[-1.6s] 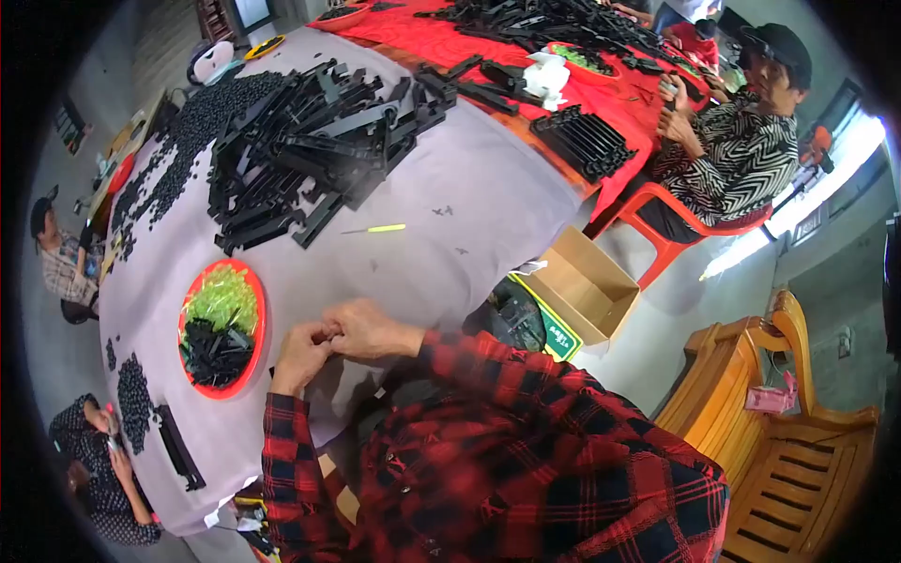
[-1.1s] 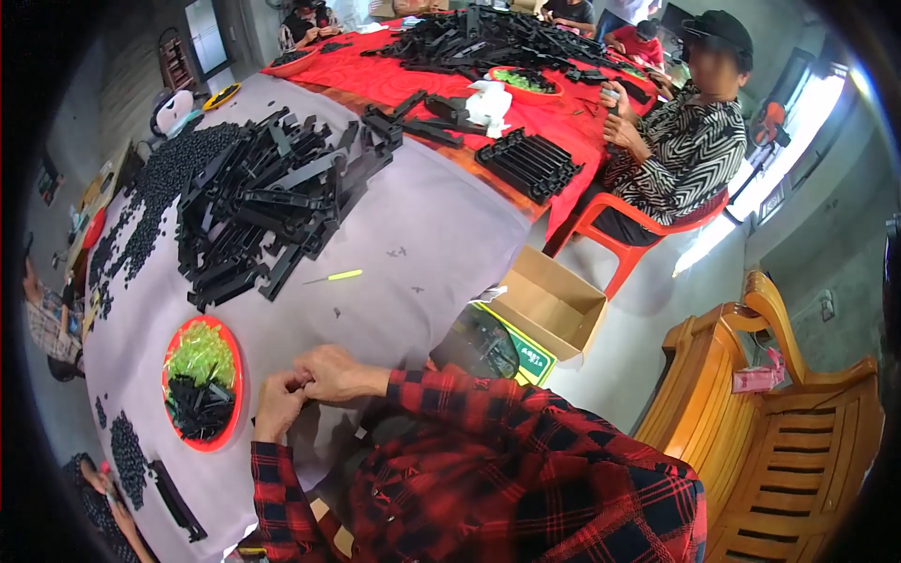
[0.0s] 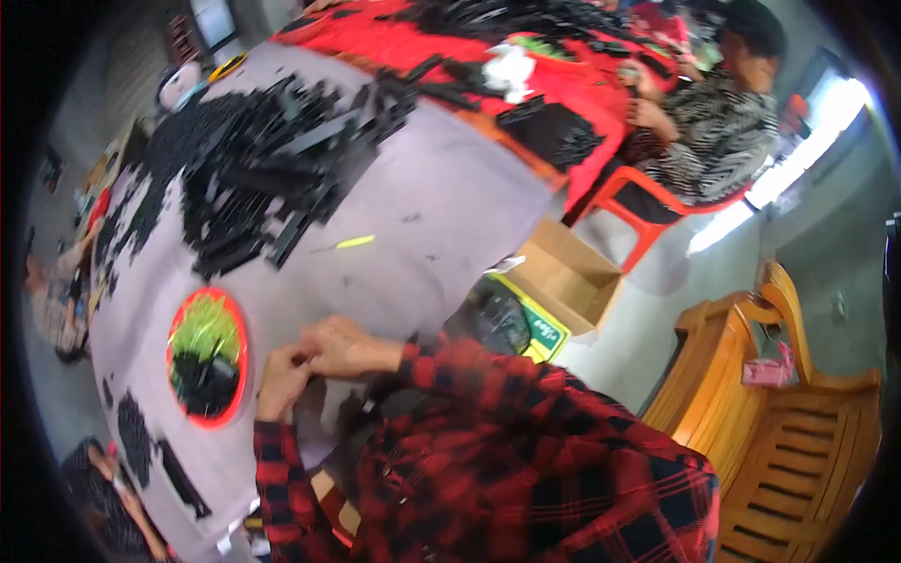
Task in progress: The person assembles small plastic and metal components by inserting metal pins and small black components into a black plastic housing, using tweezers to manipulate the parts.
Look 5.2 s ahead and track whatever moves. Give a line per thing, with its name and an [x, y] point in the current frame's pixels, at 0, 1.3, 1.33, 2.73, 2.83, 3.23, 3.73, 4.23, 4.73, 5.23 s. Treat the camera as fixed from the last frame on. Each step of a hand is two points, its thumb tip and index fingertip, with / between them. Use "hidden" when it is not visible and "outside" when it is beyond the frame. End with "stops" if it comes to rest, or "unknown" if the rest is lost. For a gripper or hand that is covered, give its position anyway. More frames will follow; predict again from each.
right hand: [311, 363]/[312, 350] [339, 350]/[340, 341] [339, 350]/[340, 341] [337, 353]/[338, 341] [336, 353]/[338, 341] [331, 356]/[336, 346] [331, 346]/[335, 339] [335, 348]/[336, 341] stops

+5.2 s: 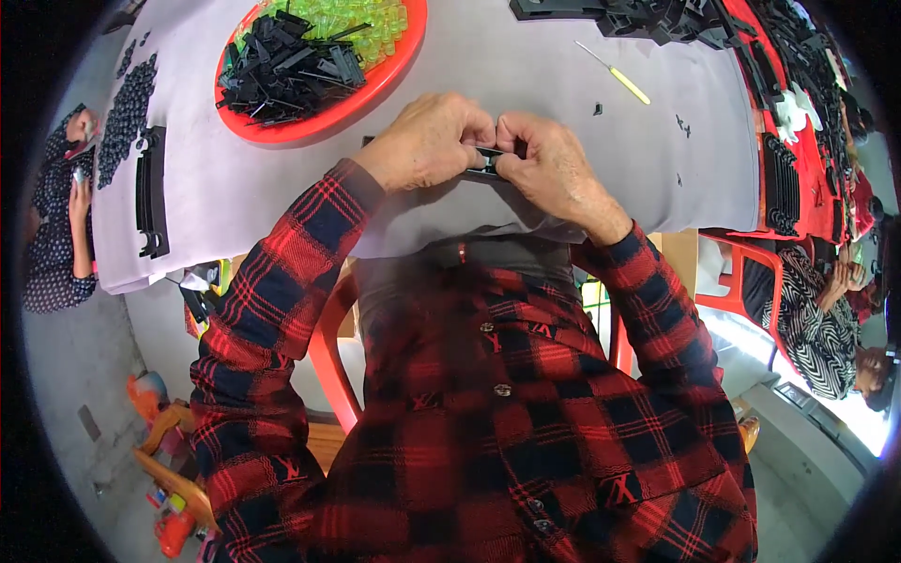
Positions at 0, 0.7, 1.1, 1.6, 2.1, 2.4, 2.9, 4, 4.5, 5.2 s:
long black plastic housing: [484, 163] [487, 159] [487, 165] [491, 170] [493, 168] [490, 170] [492, 166] [454, 167] stops
left hand: [471, 155]/[478, 148] [481, 156]/[481, 146] [475, 161]/[473, 151] [476, 160]/[474, 151] [478, 161]/[473, 149] [466, 163]/[472, 157] [473, 159]/[472, 149] [431, 160]/[437, 148] stops
right hand: [503, 162]/[516, 156] [505, 153]/[519, 151] [507, 161]/[517, 155] [510, 166]/[518, 157] [511, 166]/[519, 156] [510, 169]/[517, 157] [510, 163]/[516, 154] [482, 161]/[492, 150] [477, 164]/[490, 153] [469, 157]/[467, 150]

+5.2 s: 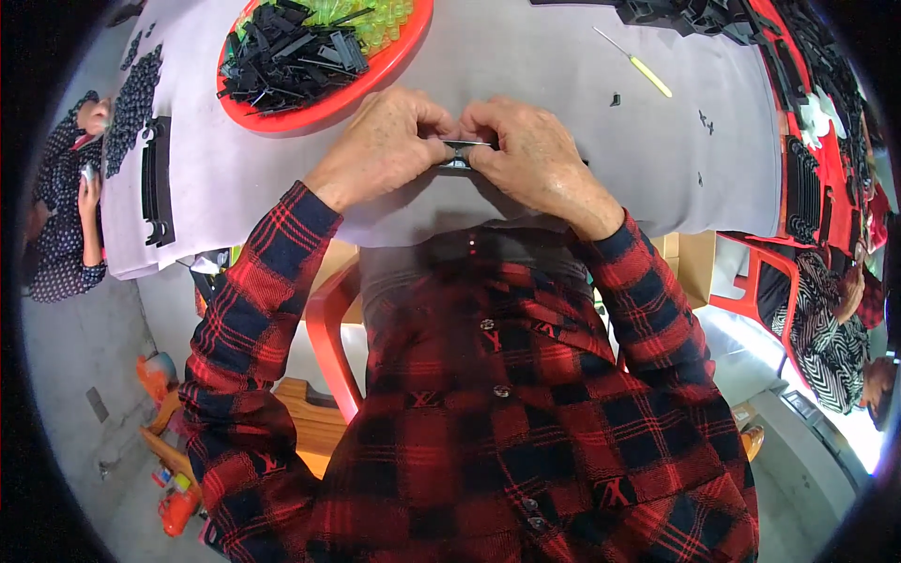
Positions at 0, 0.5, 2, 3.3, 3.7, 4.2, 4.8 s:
long black plastic housing: [458, 155] [457, 155] [485, 131] [505, 160] stops
left hand: [442, 151]/[444, 141] [435, 152]/[437, 146] [484, 184]/[458, 111] [486, 154]/[498, 135] stops
right hand: [476, 146]/[475, 139] [474, 148]/[476, 142] [480, 155]/[500, 148] [524, 151]/[527, 137] [525, 151]/[527, 139] stops

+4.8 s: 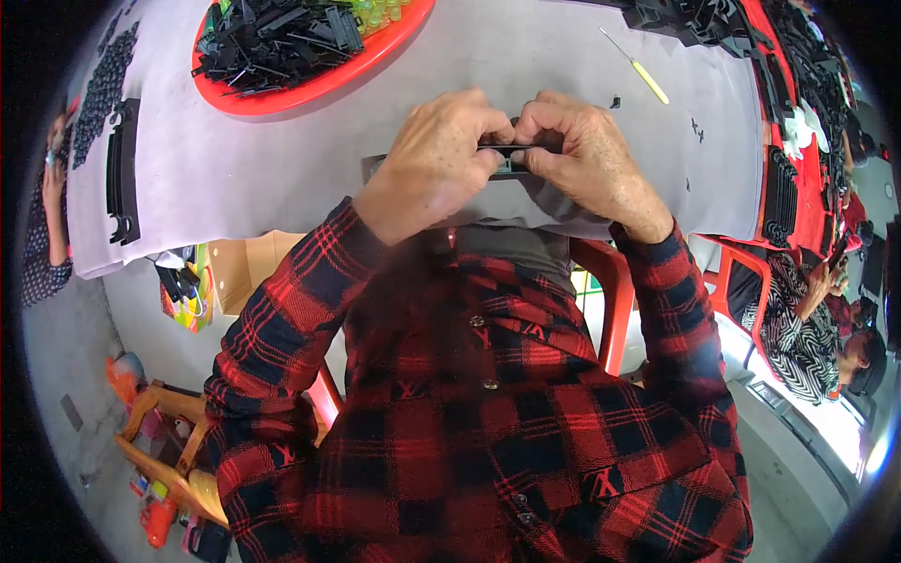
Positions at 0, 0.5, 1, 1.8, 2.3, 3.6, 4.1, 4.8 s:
long black plastic housing: [504, 162] [506, 167] [507, 169] [506, 168] [506, 169] [506, 167] [489, 169] [464, 175]
left hand: [487, 154]/[502, 135] [494, 158]/[498, 141] [495, 161]/[495, 145] [493, 161]/[492, 148] [495, 161]/[488, 143] [490, 159]/[492, 140] [451, 175]/[482, 119] [445, 202]/[450, 143]
right hand: [528, 153]/[529, 141] [526, 159]/[529, 147] [529, 162]/[532, 150] [525, 160]/[528, 150] [530, 156]/[514, 146] [526, 150]/[506, 141] [539, 164]/[531, 144] [502, 203]/[487, 178]

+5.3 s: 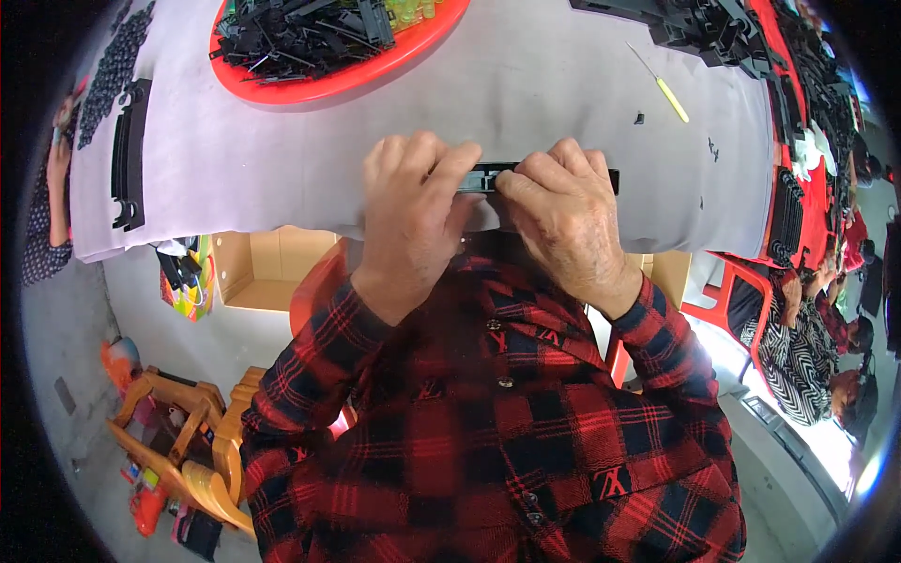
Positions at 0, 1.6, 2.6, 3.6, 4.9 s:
long black plastic housing: [487, 177] [516, 175] stops
yellow-handled metal pick tool: [663, 86] [663, 86] [663, 86] [663, 86] [627, 138]
left hand: [461, 195]/[477, 148] [497, 201]/[517, 173] [501, 200]/[518, 172] [505, 190]/[510, 172] [495, 193]/[513, 176]
right hand: [509, 200]/[510, 195] [546, 197]/[541, 181] [566, 178]/[566, 161] [525, 166]/[533, 148] [642, 124]/[630, 125]

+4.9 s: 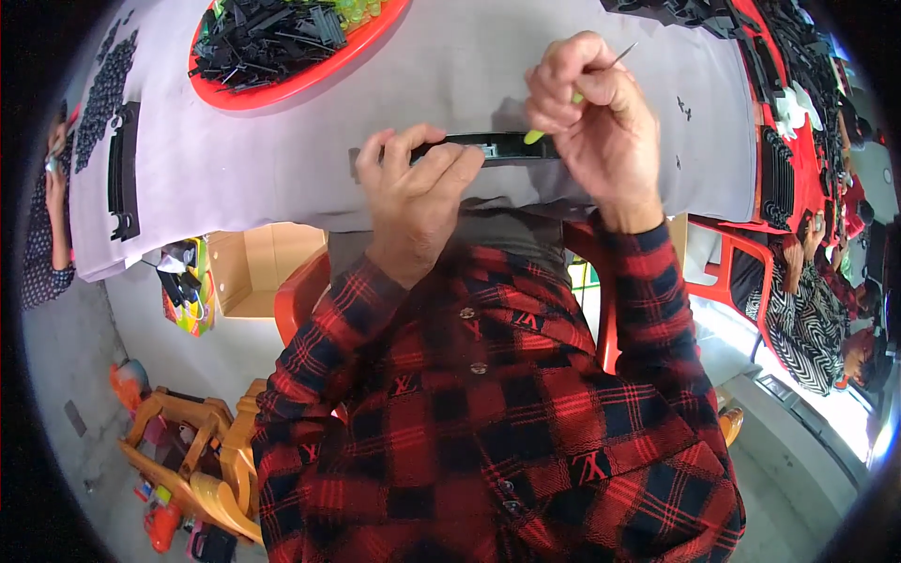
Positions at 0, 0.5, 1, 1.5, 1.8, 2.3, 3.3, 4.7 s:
yellow-handled metal pick tool: [577, 96] [551, 111] [553, 111] [560, 113] [564, 114] [570, 115] [546, 113] hidden
right hand: [581, 73]/[568, 76] [582, 40]/[527, 113] [573, 31]/[541, 112] [532, 47]/[506, 121] [552, 44]/[512, 112] [632, 42]/[572, 87] [582, 31]/[521, 113] [538, 41]/[512, 125]

